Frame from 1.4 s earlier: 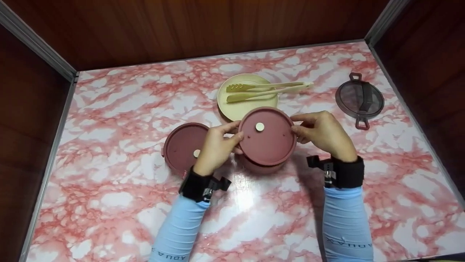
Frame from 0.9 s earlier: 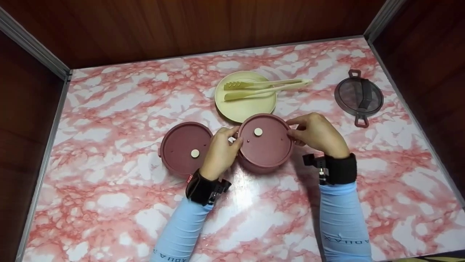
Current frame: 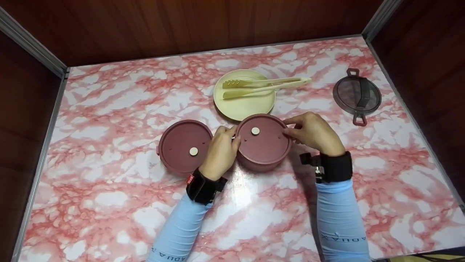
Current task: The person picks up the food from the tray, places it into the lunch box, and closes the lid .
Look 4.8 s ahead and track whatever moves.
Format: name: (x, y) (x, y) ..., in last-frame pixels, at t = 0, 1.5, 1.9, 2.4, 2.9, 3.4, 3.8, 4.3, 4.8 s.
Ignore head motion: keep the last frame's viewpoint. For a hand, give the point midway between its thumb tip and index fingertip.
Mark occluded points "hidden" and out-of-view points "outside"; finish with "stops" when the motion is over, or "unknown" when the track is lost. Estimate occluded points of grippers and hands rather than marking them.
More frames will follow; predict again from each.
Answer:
left hand: (243, 129) (247, 133) (249, 135) (251, 138) (257, 136) (257, 137) (258, 136) (260, 135) (256, 137)
right hand: (286, 125) (285, 127) (286, 130) (286, 129) (283, 133) (278, 134) (276, 129) (273, 118) (274, 124)

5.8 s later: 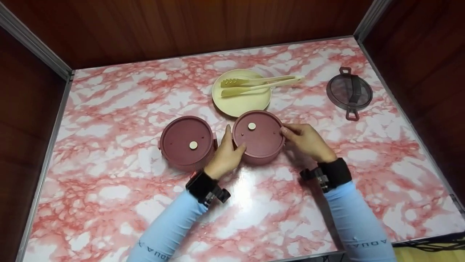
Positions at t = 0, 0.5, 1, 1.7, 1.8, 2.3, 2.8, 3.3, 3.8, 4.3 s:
maroon inner lid with cream knob: (259, 134) (258, 134) (260, 136) (229, 113) (218, 114) (181, 123) (179, 128) stops
maroon round lunch box tier: (259, 149) (258, 149) (259, 152) (230, 133) (220, 133) (184, 141) (182, 145) (183, 146) stops
left hand: (240, 131) (238, 133) (237, 132) (201, 109) (189, 110) (156, 120) (156, 125) (159, 126) (162, 129) (164, 130)
right hand: (283, 125) (281, 127) (281, 137) (256, 121) (244, 119) (207, 125) (203, 131) (207, 132) stops

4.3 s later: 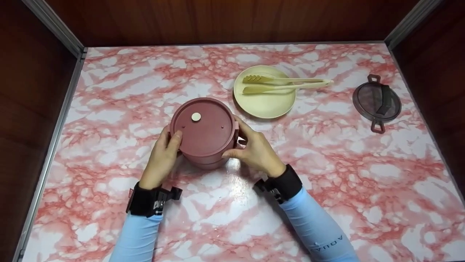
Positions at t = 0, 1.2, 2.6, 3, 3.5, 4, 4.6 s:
left hand: (184, 125) (184, 125) (180, 127) (177, 133) (178, 138) (184, 143) (180, 119)
right hand: (230, 132) (236, 138) (239, 125) (245, 127) (246, 132) (241, 134) (246, 121)

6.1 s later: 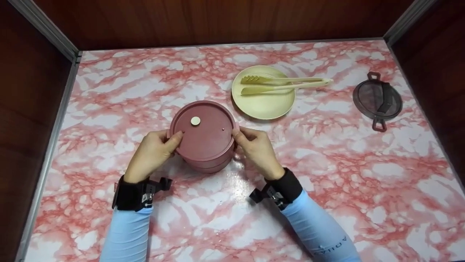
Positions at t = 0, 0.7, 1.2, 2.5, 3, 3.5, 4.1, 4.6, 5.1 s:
smoky transparent lid with handle and clasps: (378, 100) (378, 100) (378, 100) (378, 100) (378, 100) (377, 99) (380, 97) (353, 83) (291, 104)
right hand: (236, 127) (235, 126) (235, 127) (253, 121) (354, 77) (385, 87) (393, 80) (367, 66) (301, 87)

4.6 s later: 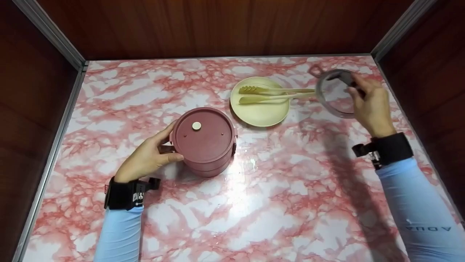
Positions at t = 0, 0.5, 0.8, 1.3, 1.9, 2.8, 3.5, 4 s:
smoky transparent lid with handle and clasps: (341, 93) (284, 110) (254, 113) (215, 122) (200, 132) stops
left hand: (185, 136) (184, 136) (185, 136) (186, 137) (189, 146) (168, 125) (182, 128) (183, 129)
right hand: (353, 78) (294, 96) (259, 102) (218, 111) (200, 120) (220, 111) (239, 124) (235, 125)

